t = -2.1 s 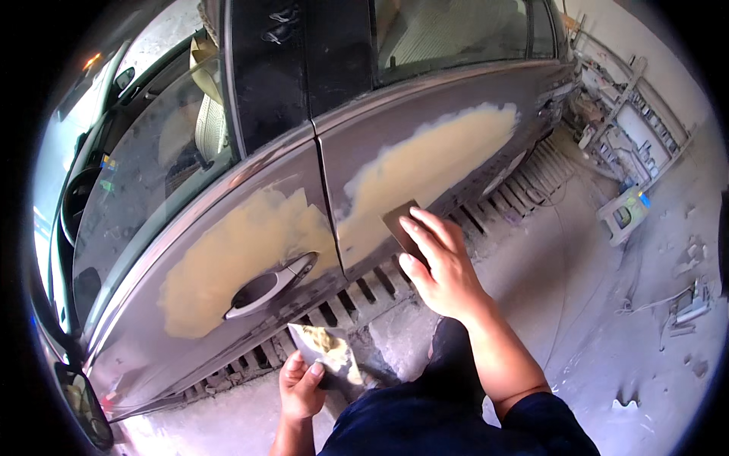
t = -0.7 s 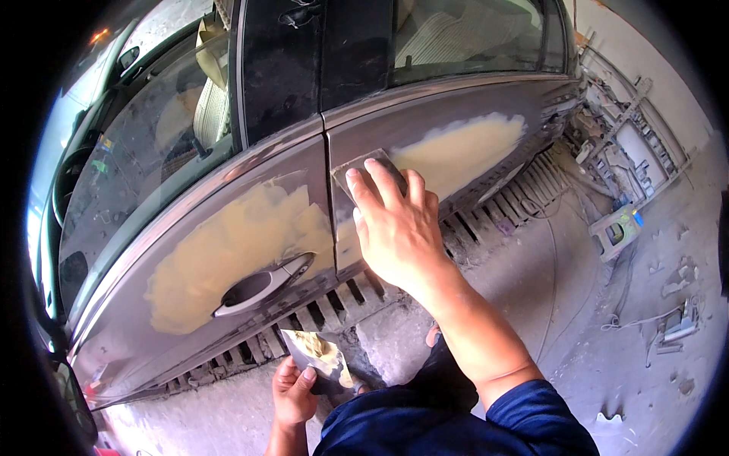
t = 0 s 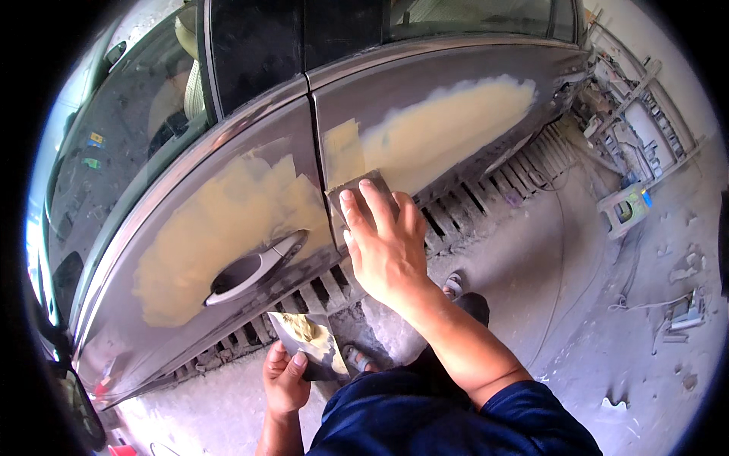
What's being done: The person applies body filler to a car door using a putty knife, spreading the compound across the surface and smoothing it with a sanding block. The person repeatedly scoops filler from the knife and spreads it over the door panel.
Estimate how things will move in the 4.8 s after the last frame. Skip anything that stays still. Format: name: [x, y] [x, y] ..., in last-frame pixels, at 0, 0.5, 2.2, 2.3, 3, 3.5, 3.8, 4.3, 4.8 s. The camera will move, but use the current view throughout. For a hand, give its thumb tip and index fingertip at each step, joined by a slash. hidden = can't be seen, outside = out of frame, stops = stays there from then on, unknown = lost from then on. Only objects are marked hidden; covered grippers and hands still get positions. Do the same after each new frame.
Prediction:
metal putty knife with lump of yellow filler: [310, 345] [306, 348] [312, 348] [312, 349] [312, 347] [311, 346] [311, 346] [294, 329] [303, 336]
dark rectangular filler spreader: [362, 201] [363, 223] [370, 199] [370, 200] [367, 201] [370, 208] [374, 212] [375, 269] [372, 212]
left hand: [301, 357]/[299, 333] [296, 360]/[294, 337] [303, 361]/[300, 337] [303, 361]/[300, 338] [303, 361]/[300, 337] [303, 360]/[300, 338] [301, 359]/[297, 336] [290, 344]/[281, 317] [295, 350]/[288, 327]
right hand: [353, 237]/[348, 195] [355, 249]/[348, 215] [377, 235]/[363, 210] [377, 236]/[363, 211] [374, 238]/[363, 215] [376, 244]/[368, 221] [385, 251]/[369, 230] [390, 303]/[371, 285] [382, 237]/[360, 219]

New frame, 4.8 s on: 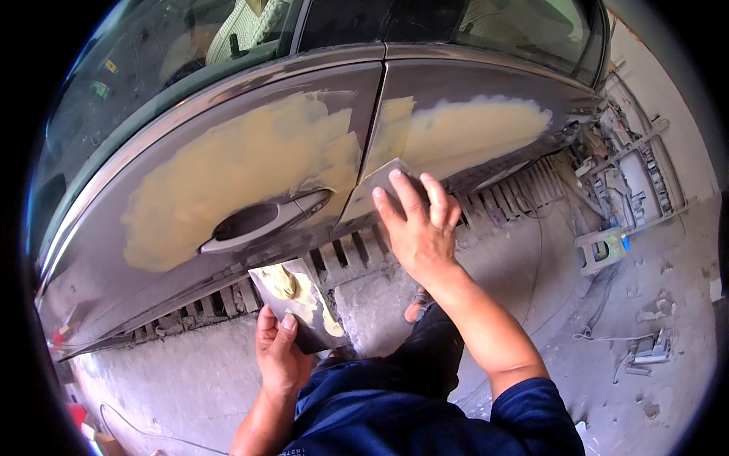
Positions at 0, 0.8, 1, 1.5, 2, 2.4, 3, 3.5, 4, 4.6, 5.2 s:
metal putty knife with lump of yellow filler: [300, 303] [301, 301] [298, 301] [300, 298] [299, 297] [303, 299] [295, 300] [297, 298] [300, 265] [284, 251] [299, 288]
dark rectangular filler spreader: [393, 190] [389, 194] [400, 167] [404, 153] [412, 138] [391, 185] [407, 143] [390, 196] [381, 281] [411, 225] [409, 154]
left hand: [289, 318]/[285, 293] [290, 315]/[287, 291] [289, 313]/[286, 290] [290, 311]/[286, 287] [290, 310]/[287, 286] [293, 312]/[290, 288] [289, 314]/[285, 290] [288, 312]/[283, 287] [294, 286]/[282, 253] [284, 282]/[267, 251] [296, 305]/[284, 279]
right hand: [396, 217]/[381, 195] [394, 216]/[376, 198] [399, 202]/[384, 179] [399, 194]/[387, 166] [403, 185]/[393, 152] [385, 216]/[374, 185] [392, 176]/[394, 133] [376, 225]/[376, 190] [383, 310]/[378, 283] [408, 254]/[406, 225] [398, 182]/[399, 143]

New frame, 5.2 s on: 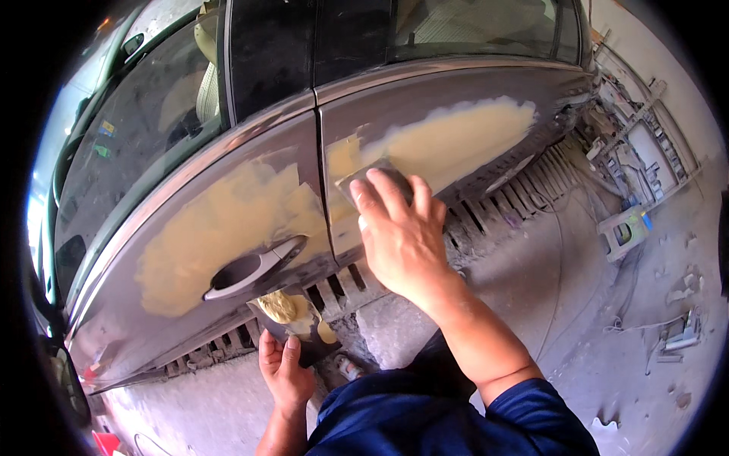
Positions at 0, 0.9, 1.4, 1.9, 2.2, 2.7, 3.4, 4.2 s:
metal putty knife with lump of yellow filler: [295, 324] [300, 321] [300, 317] [296, 322] [294, 320] [294, 317] [313, 290] [380, 299]
dark rectangular filler spreader: [374, 188] [392, 166] [379, 183] [382, 217] [395, 215] [373, 189] [362, 311] [440, 289]
left hand: [293, 339]/[281, 317] [297, 336]/[287, 314] [298, 333]/[288, 308] [291, 337]/[280, 312] [290, 339]/[278, 312] [290, 336]/[277, 309] [311, 310]/[299, 280] [370, 313]/[366, 279]
right hand: [367, 217]/[362, 179] [388, 194]/[382, 158] [377, 219]/[367, 181] [375, 243]/[366, 213] [387, 243]/[383, 208] [368, 225]/[358, 185] [379, 346]/[361, 318] [452, 294]/[432, 283]

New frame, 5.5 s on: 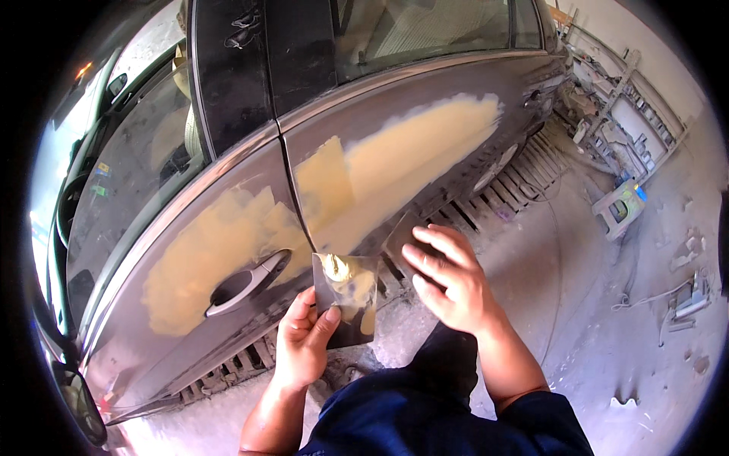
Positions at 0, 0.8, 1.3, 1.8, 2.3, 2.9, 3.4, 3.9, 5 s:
metal putty knife with lump of yellow filler: [345, 299] [328, 322] [326, 326] [329, 323] [327, 322] [318, 326] [320, 324] [318, 324] [332, 311]
dark rectangular filler spreader: [408, 245] [386, 149] [375, 150] [376, 135] [371, 183] [378, 216] [371, 142] [363, 220] [393, 125]
left hand: [336, 314]/[333, 282] [320, 335]/[316, 312] [319, 335]/[317, 316] [322, 334]/[320, 312] [319, 334]/[315, 311] [310, 337]/[304, 314] [312, 339]/[305, 313] [309, 337]/[304, 315] [324, 324]/[318, 300]
right hand: [417, 282]/[400, 257] [393, 182]/[383, 142] [378, 179]/[366, 141] [376, 170]/[368, 131] [374, 217]/[360, 179] [376, 240]/[365, 211] [372, 178]/[363, 139] [362, 247]/[348, 214] [399, 155]/[388, 120]

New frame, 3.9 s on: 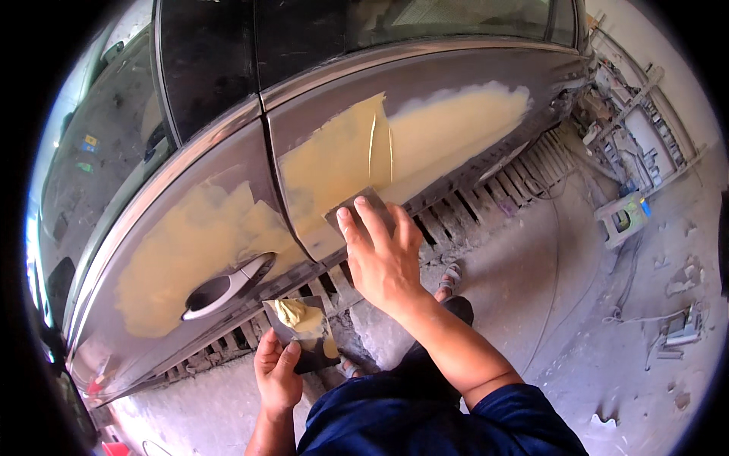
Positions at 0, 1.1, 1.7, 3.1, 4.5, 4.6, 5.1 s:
metal putty knife with lump of yellow filler: [303, 332] [319, 319] [318, 311] [312, 298] [316, 292] stops
dark rectangular filler spreader: [360, 219] [407, 110] [403, 172] [385, 115] [410, 175] [407, 188] [438, 148]
left hand: [293, 346]/[288, 320] [309, 333]/[304, 306] [309, 325]/[305, 298] [308, 318]/[288, 285] [313, 309]/[296, 278] [314, 309]/[297, 278] [319, 313]/[301, 278]
right hand: [356, 249]/[343, 212] [411, 148]/[402, 104] [400, 210]/[391, 165] [384, 158]/[379, 110] [405, 210]/[398, 171] [402, 218]/[395, 181] [426, 183]/[428, 138]

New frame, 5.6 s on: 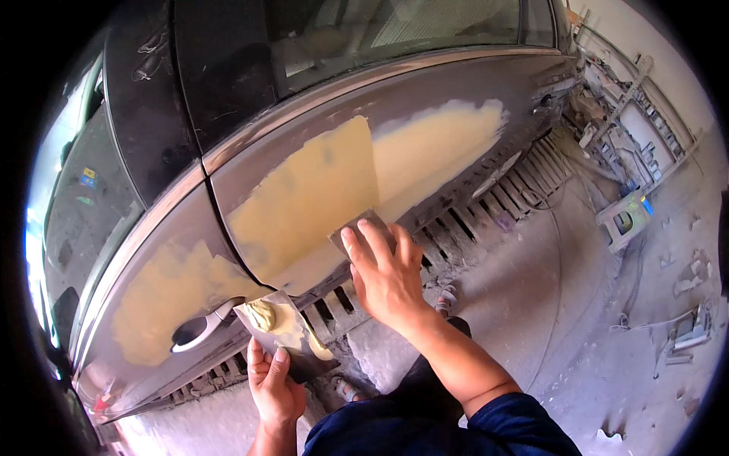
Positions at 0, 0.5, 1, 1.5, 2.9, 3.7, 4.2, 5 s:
metal putty knife with lump of yellow filler: [285, 335] [285, 321] [276, 338] [281, 323] [372, 331] [329, 320] [334, 338] [339, 333]
dark rectangular filler spreader: [362, 238] [356, 297] [335, 215] [349, 352] [420, 279] [429, 155] [393, 144] [394, 137]
left hand: [283, 350]/[268, 319] [284, 340]/[265, 304] [274, 356]/[256, 324] [276, 343]/[258, 307] [353, 348]/[355, 314] [322, 337]/[311, 310] [327, 347]/[320, 326] [331, 344]/[325, 321]
right hand: [359, 269]/[349, 232] [367, 328]/[354, 299] [332, 249]/[321, 206] [355, 373]/[332, 340] [441, 301]/[420, 279] [430, 191]/[423, 146] [398, 175]/[388, 133] [395, 173]/[385, 131]

